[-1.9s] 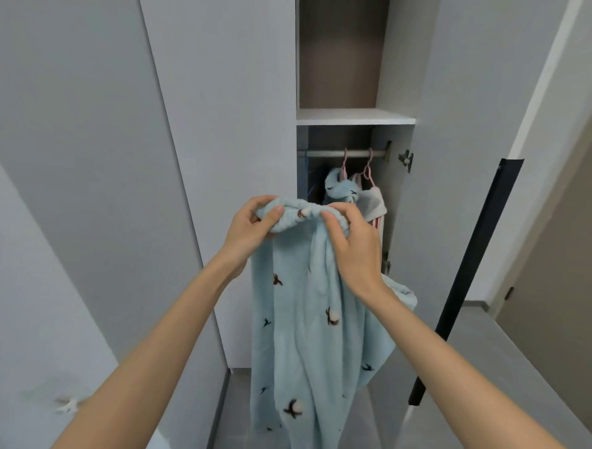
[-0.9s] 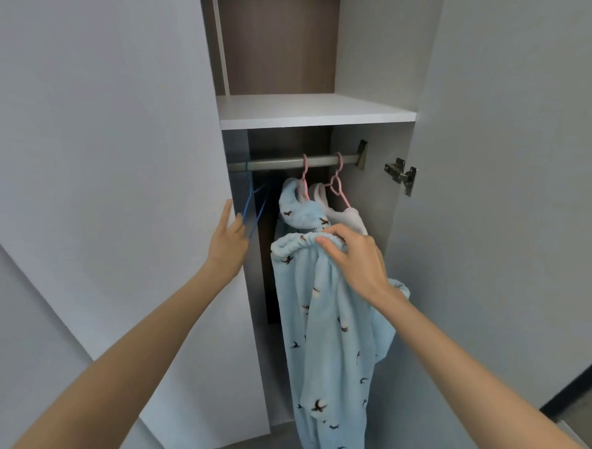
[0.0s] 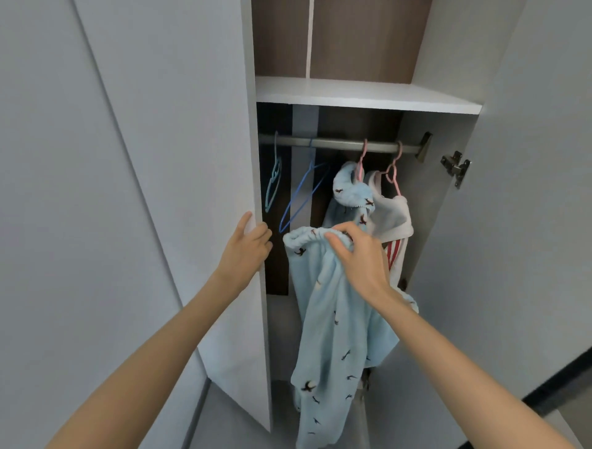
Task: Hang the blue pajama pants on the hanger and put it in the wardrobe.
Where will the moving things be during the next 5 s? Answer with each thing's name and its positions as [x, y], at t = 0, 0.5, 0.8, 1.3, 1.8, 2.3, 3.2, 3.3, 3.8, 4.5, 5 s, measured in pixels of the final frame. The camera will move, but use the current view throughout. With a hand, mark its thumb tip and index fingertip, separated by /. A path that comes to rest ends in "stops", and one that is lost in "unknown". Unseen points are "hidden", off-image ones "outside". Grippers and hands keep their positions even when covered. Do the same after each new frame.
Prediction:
light blue patterned pajama pants: [333, 329] [293, 391] [245, 396] [153, 372] [151, 367] [240, 368] [220, 250] [212, 239] [200, 224] [217, 247] [227, 319]
light gray wardrobe door: [199, 194] [154, 231] [118, 233] [85, 225] [68, 208] stops
light blue plastic hanger: [273, 181] [273, 181] [273, 181] [273, 181] [273, 181] [273, 181] [273, 181] [273, 181] [271, 177] [289, 178] [291, 223]
left hand: [240, 271]/[255, 258] [167, 324]/[161, 307] [70, 318]/[90, 258] outside [96, 289]/[91, 253] [193, 257]/[179, 278] [227, 175]/[221, 188] [225, 174]/[217, 185] [215, 172]/[207, 180] [228, 185]/[220, 195] [241, 231]/[232, 242]
right hand: [329, 233]/[330, 234] [271, 263]/[272, 263] [227, 267]/[230, 267] [139, 251]/[149, 251] [150, 250]/[159, 252] [246, 270]/[254, 272] [270, 187]/[273, 181] [264, 179]/[274, 172] [272, 180]/[275, 178] [294, 179]/[294, 176] [319, 228]/[319, 236]

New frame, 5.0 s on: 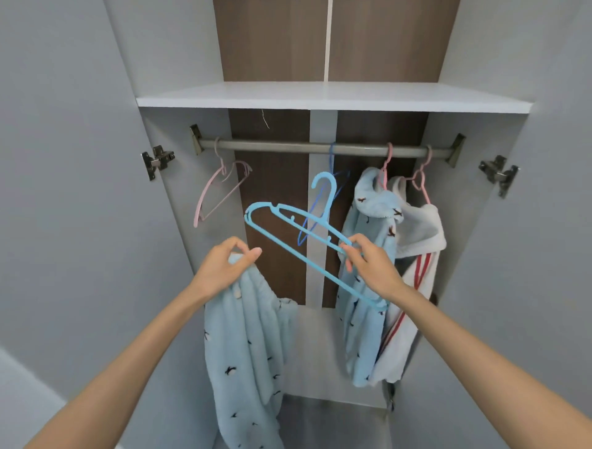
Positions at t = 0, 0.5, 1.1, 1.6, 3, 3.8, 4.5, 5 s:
light blue patterned pajama pants: [244, 347] [230, 447] outside outside [205, 407] [223, 400] [251, 397] [259, 374]
light blue plastic hanger: [313, 239] [311, 323] [292, 353] [324, 346] [310, 281] [277, 253] [278, 291] [279, 236]
left hand: [258, 249]/[249, 260] [228, 308]/[225, 285] [211, 319]/[200, 340] [188, 278]/[216, 300] [259, 237]/[216, 255] [212, 245]/[218, 235] [225, 293]/[221, 290] [195, 262]/[206, 265]
right hand: [343, 244]/[343, 252] [365, 329]/[364, 333] [294, 339]/[294, 346] [319, 316]/[347, 341] [362, 254]/[362, 259] [291, 404]/[300, 374] [364, 315]/[366, 302] [373, 254]/[385, 213]

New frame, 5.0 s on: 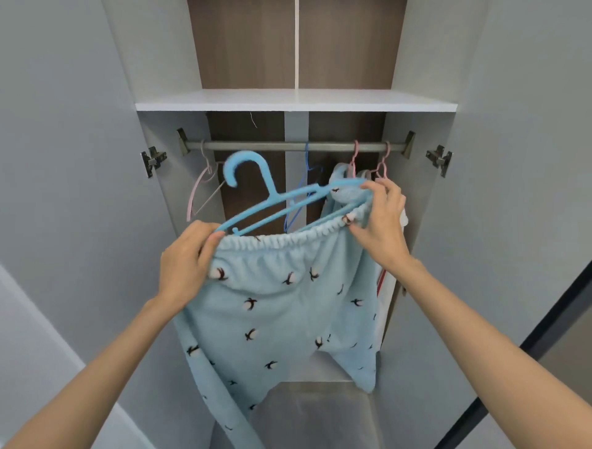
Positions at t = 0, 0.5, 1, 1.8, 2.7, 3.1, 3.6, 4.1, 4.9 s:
light blue patterned pajama pants: [273, 315] [227, 353] [223, 365] [274, 348] [294, 327] [291, 334] [284, 350] [304, 360] [312, 349]
light blue plastic hanger: [279, 208] [307, 228] [295, 224] [293, 270] [302, 213] [291, 225] [309, 258] [328, 254] [334, 252]
left hand: [217, 229]/[223, 234] [252, 233]/[256, 235] [239, 225]/[241, 225] [252, 263]/[246, 269] [244, 230]/[245, 231] [236, 238]/[243, 242] [254, 254]/[258, 259] [246, 251]/[254, 258] [264, 242]/[268, 232]
right hand: [351, 220]/[358, 187] [310, 293]/[311, 270] [253, 344]/[247, 329] [362, 285]/[365, 282] [352, 234]/[386, 211] [356, 246]/[391, 217] [322, 271]/[346, 241] [339, 249]/[361, 261] [344, 250]/[363, 269]

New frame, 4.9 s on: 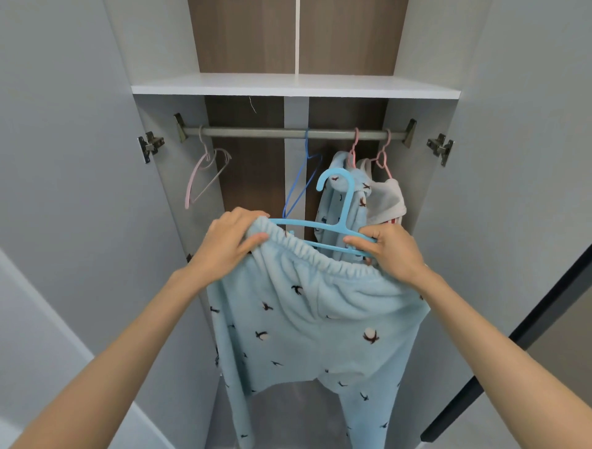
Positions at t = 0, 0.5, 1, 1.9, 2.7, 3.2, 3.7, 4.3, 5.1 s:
light blue patterned pajama pants: [310, 333] [302, 327] [304, 338] [288, 330] [282, 322] [295, 310] [312, 315] [319, 316] [232, 258]
light blue plastic hanger: [333, 239] [333, 245] [322, 242] [297, 245] [294, 229] [305, 216] [317, 228] [293, 225] [231, 180]
left hand: [264, 228]/[267, 219] [237, 205]/[240, 214] [293, 235]/[296, 241] [273, 252]/[269, 266] [268, 237]/[269, 244] [267, 226]/[270, 222] [282, 215]/[283, 226] [265, 208]/[265, 192] [225, 202]/[225, 187]
right hand: [343, 238]/[361, 256] [338, 252]/[372, 263] [329, 245]/[350, 257] [352, 214]/[360, 216] [334, 223]/[343, 231] [348, 211]/[356, 216] [339, 243]/[343, 246] [307, 229]/[303, 243] [221, 182]/[223, 191]

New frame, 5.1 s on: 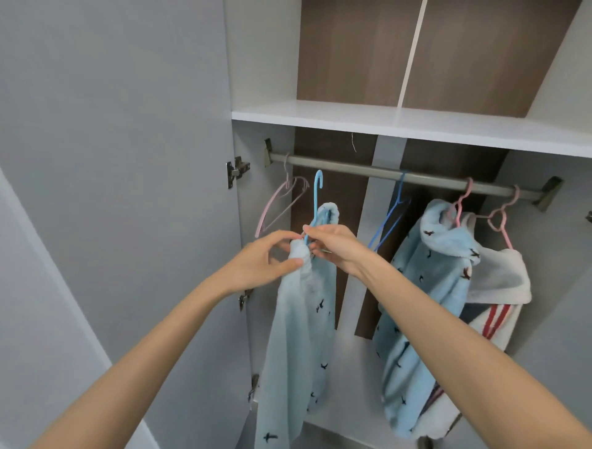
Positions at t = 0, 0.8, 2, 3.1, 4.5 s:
light blue patterned pajama pants: [298, 324] [304, 245] [306, 244] [306, 252] [303, 251]
light blue plastic hanger: [313, 225] [314, 182] [314, 191] stops
left hand: [304, 257]/[306, 238] [305, 204]/[305, 191] [305, 248]/[295, 238] [297, 248]/[299, 245] [298, 264]/[294, 262]
right hand: [302, 227]/[300, 235] [308, 186]/[307, 189] [316, 228]/[317, 226] [311, 291]/[311, 282] [304, 307]/[294, 291]

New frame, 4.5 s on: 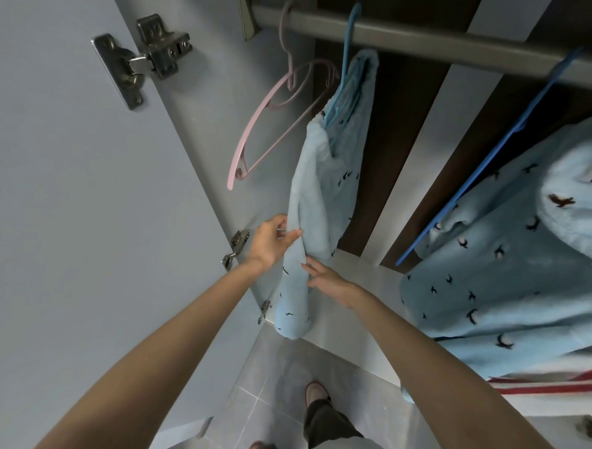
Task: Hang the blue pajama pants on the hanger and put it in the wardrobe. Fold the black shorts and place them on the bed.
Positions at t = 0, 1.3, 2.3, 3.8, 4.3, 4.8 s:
light blue patterned pajama pants: [313, 208] [324, 370] [324, 370] hidden hidden hidden
left hand: [301, 230]/[297, 225] outside unknown
right hand: [309, 283]/[299, 254] outside unknown

